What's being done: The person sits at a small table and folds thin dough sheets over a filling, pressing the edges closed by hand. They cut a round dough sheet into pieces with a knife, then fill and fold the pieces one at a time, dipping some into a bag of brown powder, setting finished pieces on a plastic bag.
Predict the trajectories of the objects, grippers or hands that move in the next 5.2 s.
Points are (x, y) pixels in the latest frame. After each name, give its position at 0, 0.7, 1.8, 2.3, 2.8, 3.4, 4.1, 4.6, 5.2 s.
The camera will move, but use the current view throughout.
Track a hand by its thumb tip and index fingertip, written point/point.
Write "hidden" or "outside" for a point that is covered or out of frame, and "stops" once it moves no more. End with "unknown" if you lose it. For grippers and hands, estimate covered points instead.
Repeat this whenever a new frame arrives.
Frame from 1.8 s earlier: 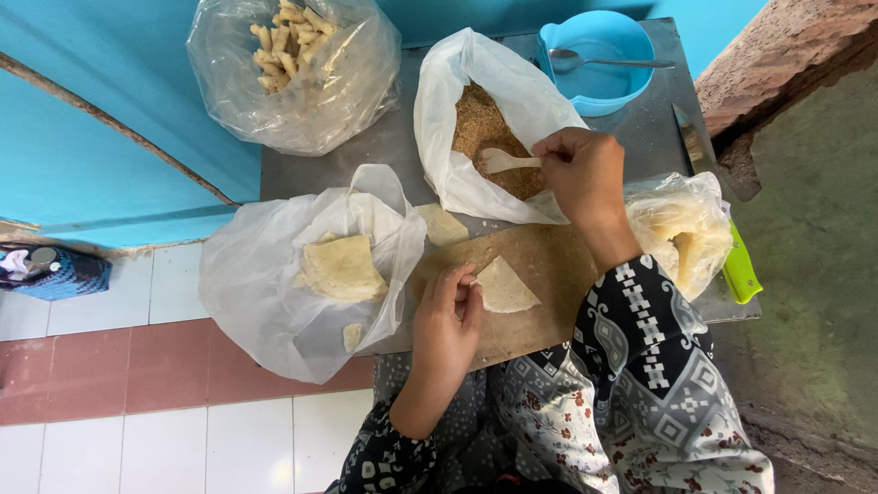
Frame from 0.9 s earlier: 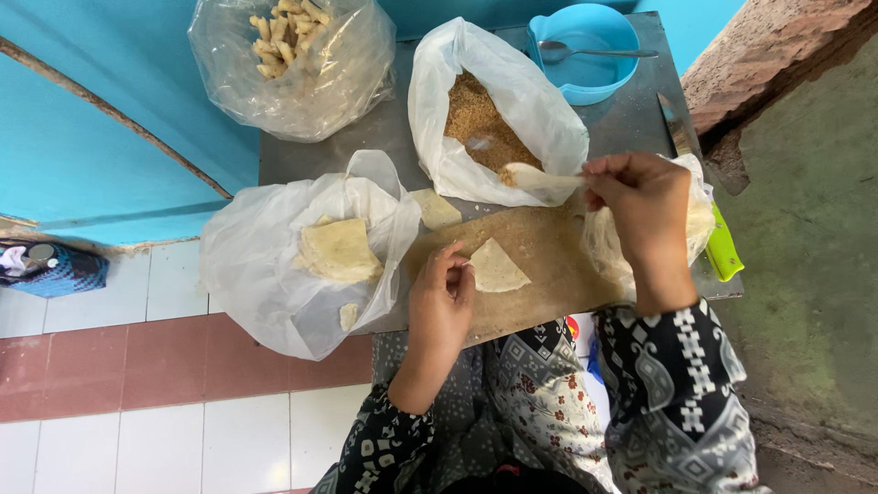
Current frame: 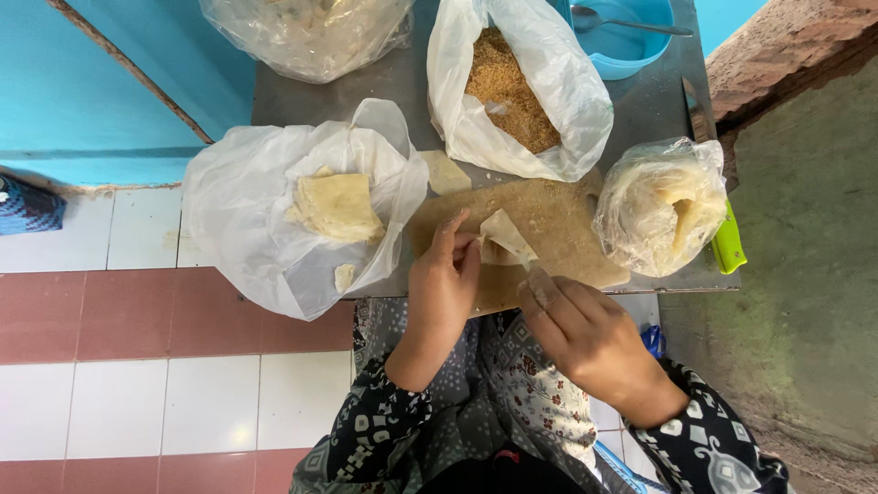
white plastic spoon: (528, 263) (547, 135) stops
triangular dough piece: (499, 242) (507, 243) (496, 241) (496, 241) (498, 232) (497, 232) (496, 226) (495, 225) (496, 207)
left hand: (476, 244)/(465, 212) (487, 245)/(480, 208) (486, 251)/(487, 227) (483, 270)/(483, 251) (492, 238)/(480, 231) (487, 246)/(480, 238) (480, 240)/(482, 229) (471, 246)/(478, 207) (383, 298)/(371, 269)
right hand: (546, 325)/(530, 287) (582, 184)/(572, 143) (507, 248)/(506, 236) (506, 264)/(504, 247) (503, 247)/(510, 242) (501, 251)/(503, 237) (500, 244)/(508, 229) (496, 237)/(495, 213) (500, 223)/(498, 166)

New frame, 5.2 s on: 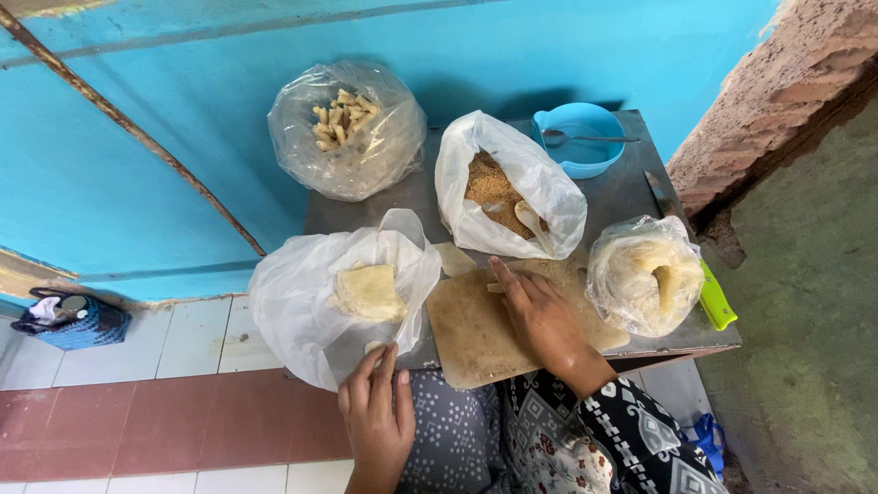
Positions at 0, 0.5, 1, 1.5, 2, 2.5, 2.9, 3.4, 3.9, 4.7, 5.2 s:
triangular dough piece: (499, 287) (502, 244) hidden hidden hidden hidden hidden hidden hidden hidden hidden
triangular dough piece: hidden hidden hidden (385, 260) (411, 252) (483, 300) (505, 322) (504, 337) stops
stack of thin dough pieces: (369, 292) (369, 292) (369, 292) (368, 278) (376, 270) (373, 293) stops
left hand: (407, 376)/(396, 349) (478, 460)/(477, 440) (467, 452)/(463, 434) (365, 316)/(361, 295) (365, 258)/(364, 244) (468, 284)/(482, 274) (488, 316)/(491, 303) (482, 327)/(480, 308) (476, 344)/(469, 317) (474, 337)/(467, 328) (472, 334)/(463, 331)
right hand: (507, 302)/(498, 253) (501, 242)/(503, 200) (344, 99)/(341, 91) (387, 245)/(385, 208) (431, 235)/(431, 204) (515, 321)/(501, 280) (533, 321)/(542, 272) (584, 278)/(566, 252) (695, 328)/(668, 293) (706, 321)/(679, 294) (554, 336)/(510, 298)

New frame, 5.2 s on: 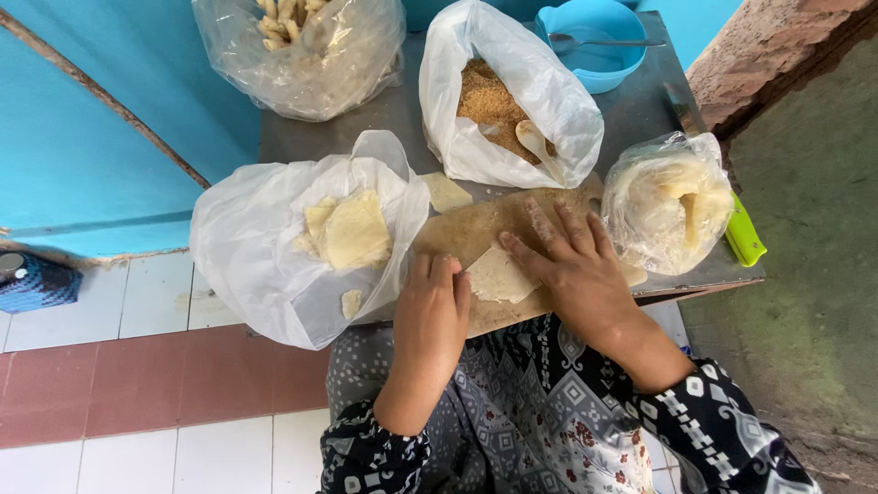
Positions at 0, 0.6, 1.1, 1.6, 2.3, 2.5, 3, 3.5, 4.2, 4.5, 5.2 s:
white plastic spoon: (539, 148) (539, 148) (531, 141) (518, 139) (537, 268) (531, 285) (527, 287) (541, 155) (534, 154) stops
left hand: (465, 276)/(454, 273) (472, 276)/(463, 271) (481, 281)/(473, 270) (474, 283)/(470, 258) (471, 279)/(461, 248) (473, 278)/(463, 247) (478, 276)/(468, 242) (488, 276)/(479, 242) (493, 285)/(489, 274) (494, 282)/(485, 263) (498, 282)/(496, 266)
right hand: (554, 275)/(506, 236) (585, 214)/(564, 169) (554, 145)/(555, 103) (548, 137)/(569, 98) (589, 271)/(607, 228) (578, 298)/(595, 260) (557, 364)/(530, 328) (567, 150)/(572, 112) (539, 307)/(498, 269) (515, 293)/(503, 255) (517, 288)/(514, 234)

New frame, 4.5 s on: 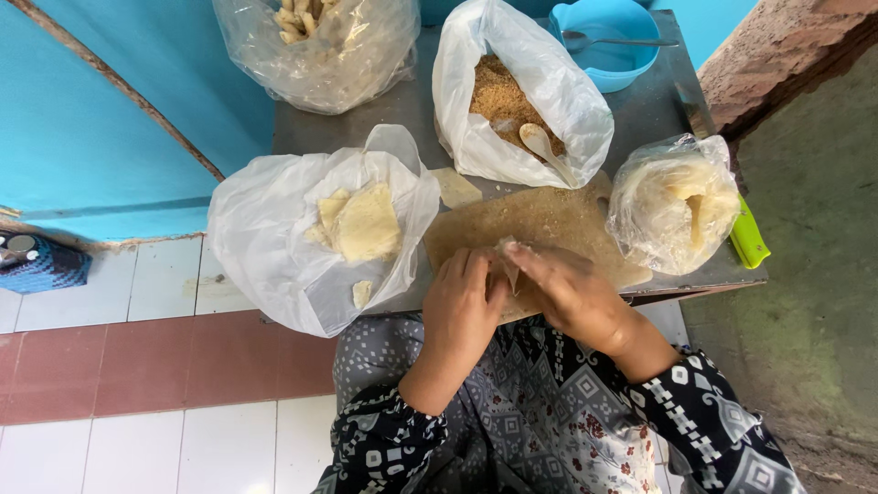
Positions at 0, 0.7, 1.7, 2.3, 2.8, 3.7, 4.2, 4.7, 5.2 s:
triangular dough piece: (506, 266) (512, 268) (517, 263) (507, 264) (509, 264) (508, 249) (496, 211) hidden hidden
left hand: (500, 277)/(492, 258) (505, 277)/(503, 262) (504, 269)/(493, 258) (496, 280)/(490, 272) (492, 280)/(492, 269) (436, 252)/(437, 210) (261, 198)/(231, 175) (259, 205)/(244, 186) (344, 200)/(356, 203)
right hand: (521, 288)/(511, 251) (523, 283)/(522, 230) (522, 269)/(558, 209) (512, 286)/(535, 221) (512, 281)/(531, 221) (512, 269)/(522, 215) (508, 215)/(500, 159) outside (372, 200)/(365, 125)

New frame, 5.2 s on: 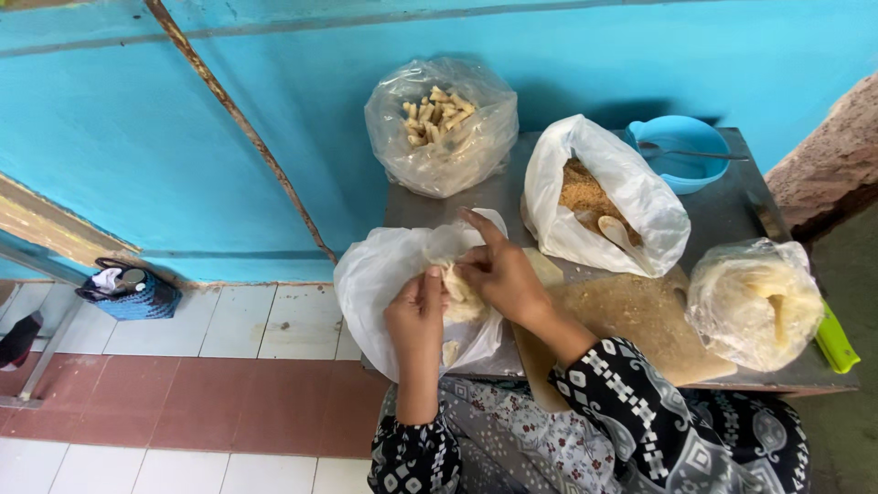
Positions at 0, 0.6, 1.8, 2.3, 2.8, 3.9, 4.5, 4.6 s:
triangular dough piece with small holes: (453, 276) (497, 266) (583, 323) (583, 342) (578, 358) (607, 391) (579, 357) (578, 324)
small dough scrap: (450, 353) (450, 353) (450, 353) (450, 353) (420, 340) (572, 369) (557, 351) (555, 352)
left hand: (433, 271)/(441, 275) (457, 285)/(423, 256) (409, 276)/(409, 270) (408, 325)/(403, 314) (422, 342)/(415, 341) (567, 374)/(565, 371) (551, 353)/(555, 350) (550, 335)/(550, 323)
right hand: (459, 274)/(461, 212) (503, 269)/(520, 219) (593, 355)/(572, 310) (592, 355)/(577, 307) (604, 368)/(600, 321) (611, 370)/(596, 321) (602, 346)/(586, 292) (605, 329)/(599, 281)

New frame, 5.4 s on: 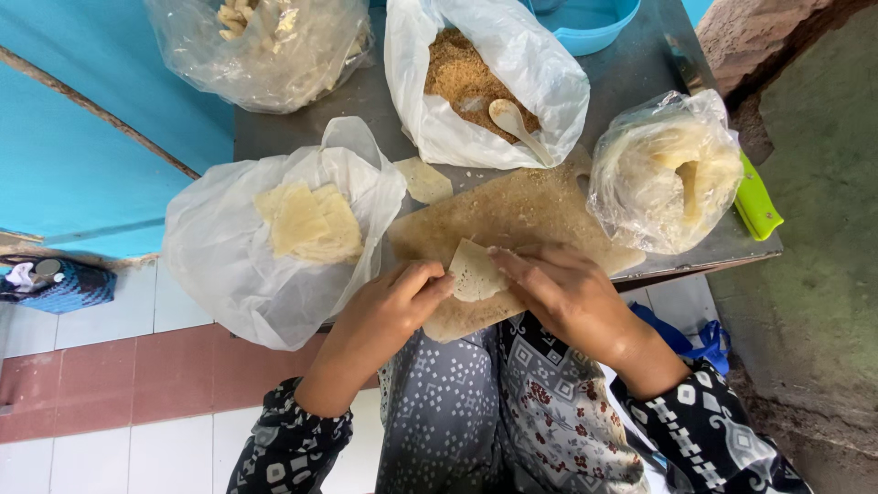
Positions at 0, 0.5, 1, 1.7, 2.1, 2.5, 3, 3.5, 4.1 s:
small dough scrap: (440, 275) (429, 282) (474, 303) (473, 288) (482, 282) (474, 273) stops
left hand: (430, 302)/(448, 279) (421, 289)/(426, 265) (466, 305)/(470, 276) (472, 291)/(465, 262) (494, 330)/(478, 285) (462, 324)/(469, 281) (465, 316)/(469, 277) (476, 310)/(472, 276) (479, 306)/(476, 271)
right hand: (514, 290)/(498, 250) (538, 270)/(529, 224) (491, 308)/(498, 244) (493, 287)/(518, 227) (581, 201)/(567, 171) (697, 235)/(663, 200) (701, 236)/(682, 218) (765, 225)/(723, 215) (742, 260)/(708, 248)

